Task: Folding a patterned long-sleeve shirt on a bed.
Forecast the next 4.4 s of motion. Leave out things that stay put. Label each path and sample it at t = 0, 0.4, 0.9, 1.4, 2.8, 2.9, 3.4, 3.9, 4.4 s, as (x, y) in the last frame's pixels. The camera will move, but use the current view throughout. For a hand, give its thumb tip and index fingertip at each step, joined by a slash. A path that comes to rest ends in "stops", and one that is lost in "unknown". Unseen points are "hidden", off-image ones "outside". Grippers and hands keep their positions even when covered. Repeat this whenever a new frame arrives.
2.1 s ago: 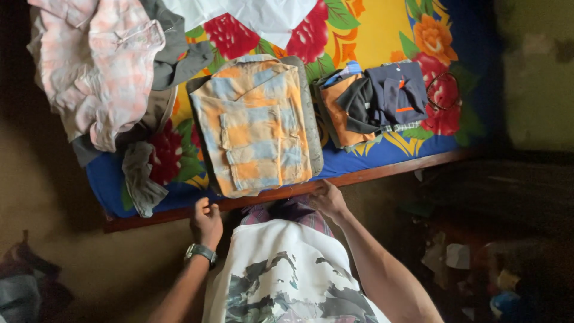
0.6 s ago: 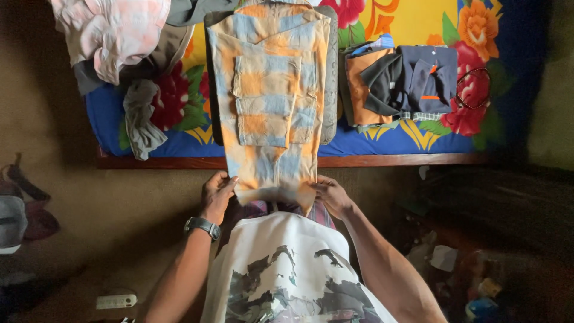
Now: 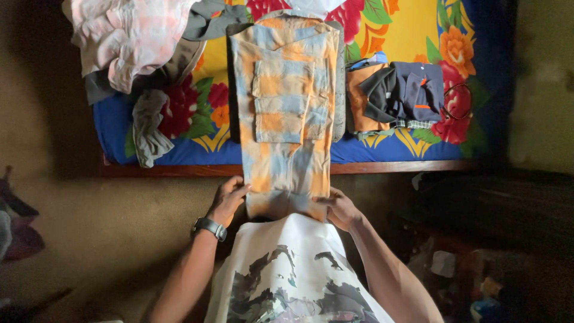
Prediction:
orange and blue checked shirt: (285, 115) (290, 118) (285, 126) (284, 125) (285, 115) (286, 113) (288, 92) (290, 90) (289, 99)
left hand: (251, 186)/(250, 185) (258, 188)/(250, 180) (243, 192)/(245, 201) (240, 192)/(245, 192) (258, 207)/(249, 192) (258, 202)/(248, 188) (247, 166)/(250, 165) (254, 162)/(252, 171) (249, 163)/(254, 163)
right hand: (314, 201)/(310, 191) (315, 202)/(313, 188) (321, 212)/(325, 197) (326, 212)/(324, 200) (324, 203)/(325, 195) (326, 199)/(326, 193) (332, 172)/(328, 163) (330, 157)/(330, 158) (333, 158)/(326, 160)

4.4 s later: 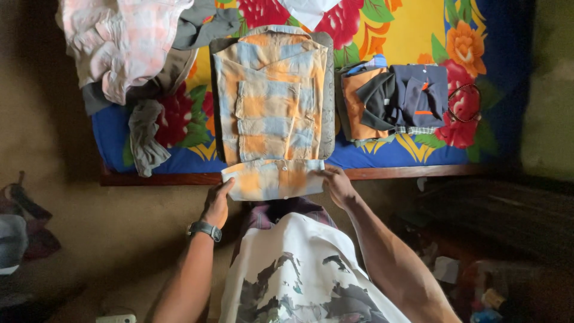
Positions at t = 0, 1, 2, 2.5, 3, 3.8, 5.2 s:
orange and blue checked shirt: (272, 112) (262, 118) (264, 118) (266, 117) (266, 116) (263, 113) (258, 107)
left hand: (231, 179)/(238, 177) (224, 190)/(210, 175) (232, 210)/(228, 203) (235, 213)/(232, 204) (230, 208)/(233, 203) (215, 200)/(219, 198) (220, 199)/(217, 165)
right hand: (317, 171)/(310, 173) (306, 175)/(311, 171) (311, 171)/(317, 170) (312, 172)/(317, 171) (312, 170)/(317, 169) (312, 170)/(317, 168) (251, 204)/(263, 172)

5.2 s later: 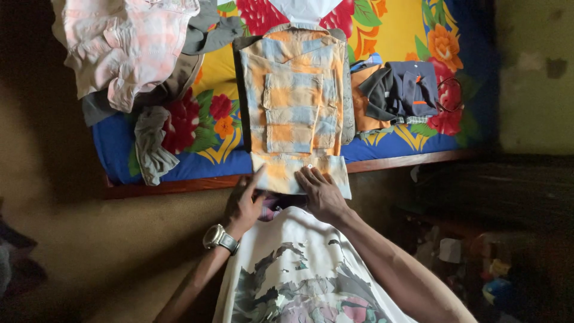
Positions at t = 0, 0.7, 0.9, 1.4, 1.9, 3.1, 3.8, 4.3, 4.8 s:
orange and blue checked shirt: (295, 108) (292, 110) (295, 109) (291, 109) (290, 106) (289, 111) (295, 44) (285, 115) (286, 113)
left hand: (263, 198)/(259, 164) (265, 178)/(267, 170) (264, 167)/(261, 162) (246, 133)/(240, 129) (241, 86)/(229, 87) (241, 89)/(234, 83) (227, 74)/(226, 62) (246, 159)/(242, 154) (282, 171)/(280, 171)
right hand: (292, 200)/(299, 169) (330, 187)/(327, 161) (348, 184)/(347, 165) (351, 143)/(349, 141) (343, 93)/(342, 95) (333, 89)/(332, 83) (362, 63)/(359, 53) (341, 144)/(337, 132) (321, 161)/(322, 159)

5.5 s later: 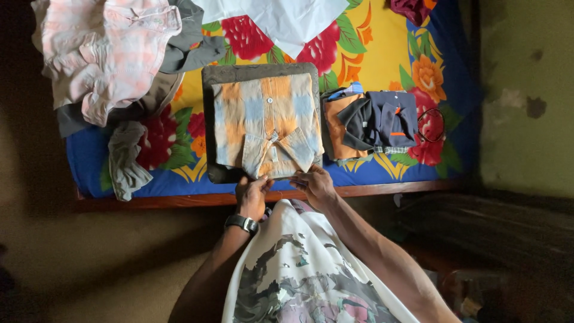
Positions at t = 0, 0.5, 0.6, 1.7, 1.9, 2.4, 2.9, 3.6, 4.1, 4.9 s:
orange and blue checked shirt: (267, 124) (270, 127) (271, 128) (276, 141) (279, 143) (284, 139) (287, 141) (285, 147) (287, 144) (292, 139)
left hand: (265, 177)/(259, 172) (262, 180)/(259, 180) (255, 181)/(252, 181) (246, 184)/(244, 187) (263, 196)/(265, 200) (236, 168)/(231, 173) (234, 149)/(228, 139) (258, 198)/(256, 194) (250, 173)/(251, 173) (241, 129)/(234, 124)
right hand: (299, 173)/(299, 167) (300, 174)/(302, 179) (303, 179)/(307, 183) (329, 149)/(332, 145) (332, 139)/(332, 135) (362, 138)/(362, 135) (316, 194)/(317, 191) (328, 158)/(328, 153) (350, 142)/(351, 139) (317, 174)/(313, 175)

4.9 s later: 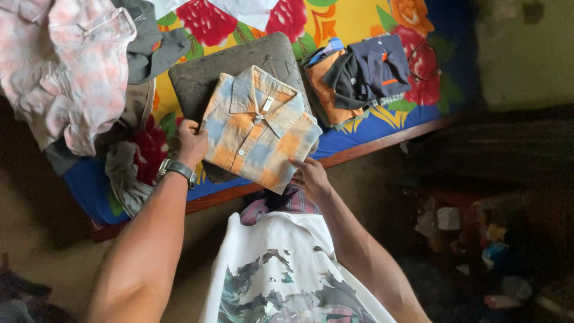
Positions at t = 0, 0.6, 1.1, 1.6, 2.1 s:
orange and blue checked shirt: (258, 127) (278, 154) (313, 156) (350, 119) (359, 95)
left hand: (205, 129)/(198, 125) (233, 160)/(237, 158) (272, 145)/(277, 136) (316, 102)/(315, 101) (338, 62)/(337, 58)
right hand: (291, 159)/(289, 160) (320, 161)/(317, 150) (360, 165)/(356, 152) (387, 143)/(386, 134) (370, 127)/(370, 125)

